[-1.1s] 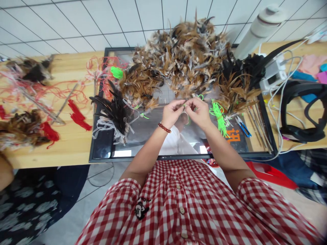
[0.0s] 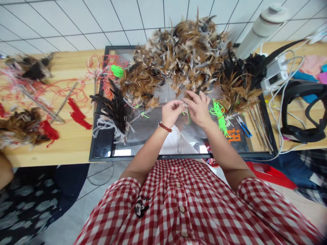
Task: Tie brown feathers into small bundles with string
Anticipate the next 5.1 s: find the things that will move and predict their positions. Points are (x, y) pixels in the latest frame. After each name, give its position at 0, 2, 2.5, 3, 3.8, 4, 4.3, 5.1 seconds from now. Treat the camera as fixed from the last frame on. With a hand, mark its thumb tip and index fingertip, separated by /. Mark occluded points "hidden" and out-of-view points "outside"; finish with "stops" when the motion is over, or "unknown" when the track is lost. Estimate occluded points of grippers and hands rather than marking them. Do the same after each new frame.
small brown feather bundle: (182, 115) hidden (179, 111) (184, 115) (177, 107) (177, 109) (178, 110) (179, 111)
short neon green string: (186, 112) (181, 104) (187, 101) (187, 107) (190, 102) (187, 103) stops
right hand: (186, 105)/(181, 100) (186, 102)/(185, 104) (192, 97)/(191, 98) (185, 100)/(186, 106) (189, 96)/(190, 100) (185, 99)/(186, 103) (183, 102)/(185, 105) (184, 102)/(187, 104)

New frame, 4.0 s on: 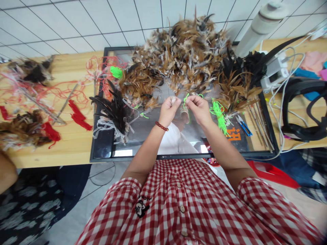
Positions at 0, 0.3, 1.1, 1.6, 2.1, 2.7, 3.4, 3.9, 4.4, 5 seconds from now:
small brown feather bundle: (176, 109) (177, 110) (178, 111) (174, 109) (177, 110) (178, 111) (176, 122) (178, 118) (182, 115) (180, 113)
short neon green string: (186, 103) (184, 104) (184, 104) (186, 103) (185, 108) (187, 106) (186, 120) (186, 113) (186, 113) (187, 111)
right hand: (184, 99)/(185, 103) (182, 102)/(184, 105) (183, 102)/(186, 104) (189, 98)/(194, 100) (183, 101)/(185, 99) (192, 94)/(192, 97) (182, 113)/(179, 111) (188, 104)/(184, 101) (185, 106)/(181, 100) (187, 104)/(182, 97)

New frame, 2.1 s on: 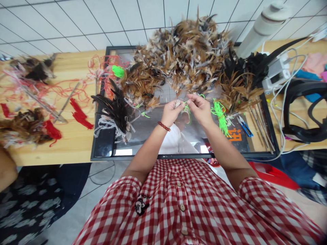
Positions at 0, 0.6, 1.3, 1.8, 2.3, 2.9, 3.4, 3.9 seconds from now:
small brown feather bundle: (178, 110) (180, 111) (178, 122) (180, 118) (184, 114) (181, 112) (183, 119) (181, 122)
short neon green string: (187, 108) (189, 106) (187, 120) (188, 113) (187, 113) (188, 110) (189, 114) (190, 114)
left hand: (188, 103)/(183, 105) (188, 109)/(184, 110) (192, 119)/(185, 116) (190, 104)/(185, 111) (191, 102)/(186, 111) (186, 100)/(183, 108) (191, 109)/(186, 117) (193, 107)/(188, 115)
right hand: (185, 101)/(186, 98) (194, 94)/(194, 97) (183, 112)/(180, 110) (189, 103)/(186, 101) (186, 106)/(183, 100) (189, 104)/(184, 96) (191, 107)/(188, 102) (186, 106)/(188, 105)

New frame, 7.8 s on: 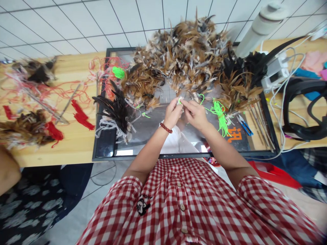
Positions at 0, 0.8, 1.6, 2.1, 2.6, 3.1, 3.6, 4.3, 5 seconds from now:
short neon green string: (180, 103) (183, 104) (185, 103) (189, 112) (184, 108) (177, 102) (183, 105) (190, 117) (188, 112)
left hand: (185, 100)/(183, 99) (181, 95)/(179, 103) (182, 96)/(179, 105) (191, 103)/(184, 111) (185, 97)/(183, 105) (181, 95)/(177, 106) (184, 96)/(183, 105) (188, 111)/(187, 117) (188, 107)/(185, 114)
right hand: (185, 108)/(178, 101) (184, 104)/(182, 105) (191, 99)/(191, 104) (189, 101)/(190, 105) (185, 102)/(188, 106) (182, 109)/(180, 111) (188, 102)/(188, 105) (184, 105)/(185, 109) (185, 105)/(183, 102)

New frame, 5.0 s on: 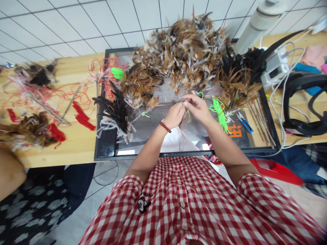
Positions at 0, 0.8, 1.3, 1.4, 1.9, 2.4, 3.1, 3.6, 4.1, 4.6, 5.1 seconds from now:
short neon green string: (188, 110) (186, 106) (187, 106) (187, 106) (187, 107) (187, 103) (189, 101) (185, 104) stops
left hand: (187, 106)/(184, 113) (188, 106)/(187, 107) (185, 108)/(187, 107) (185, 108)/(187, 107) (183, 106)/(184, 104) (182, 103)/(184, 104) (187, 107)/(185, 110) (183, 101)/(179, 101) (184, 102)/(183, 104) stops
right hand: (184, 103)/(182, 101) (186, 99)/(185, 102) (185, 98)/(187, 102) (185, 98)/(187, 101) (184, 103)/(184, 103) (189, 95)/(191, 98) (191, 94)/(192, 97) (186, 101)/(187, 103) (185, 99)/(185, 101) (185, 102)/(187, 105) (186, 99)/(187, 103)

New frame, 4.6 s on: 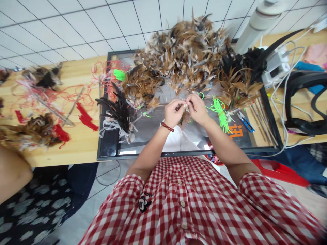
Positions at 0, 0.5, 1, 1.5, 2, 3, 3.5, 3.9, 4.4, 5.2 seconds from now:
left hand: (189, 104)/(186, 105) (187, 105)/(185, 105) (188, 105)/(185, 106) (185, 103)/(179, 104) (184, 102)/(178, 104) (181, 107)/(185, 105) (181, 106)/(183, 105) (179, 107)/(181, 107) stops

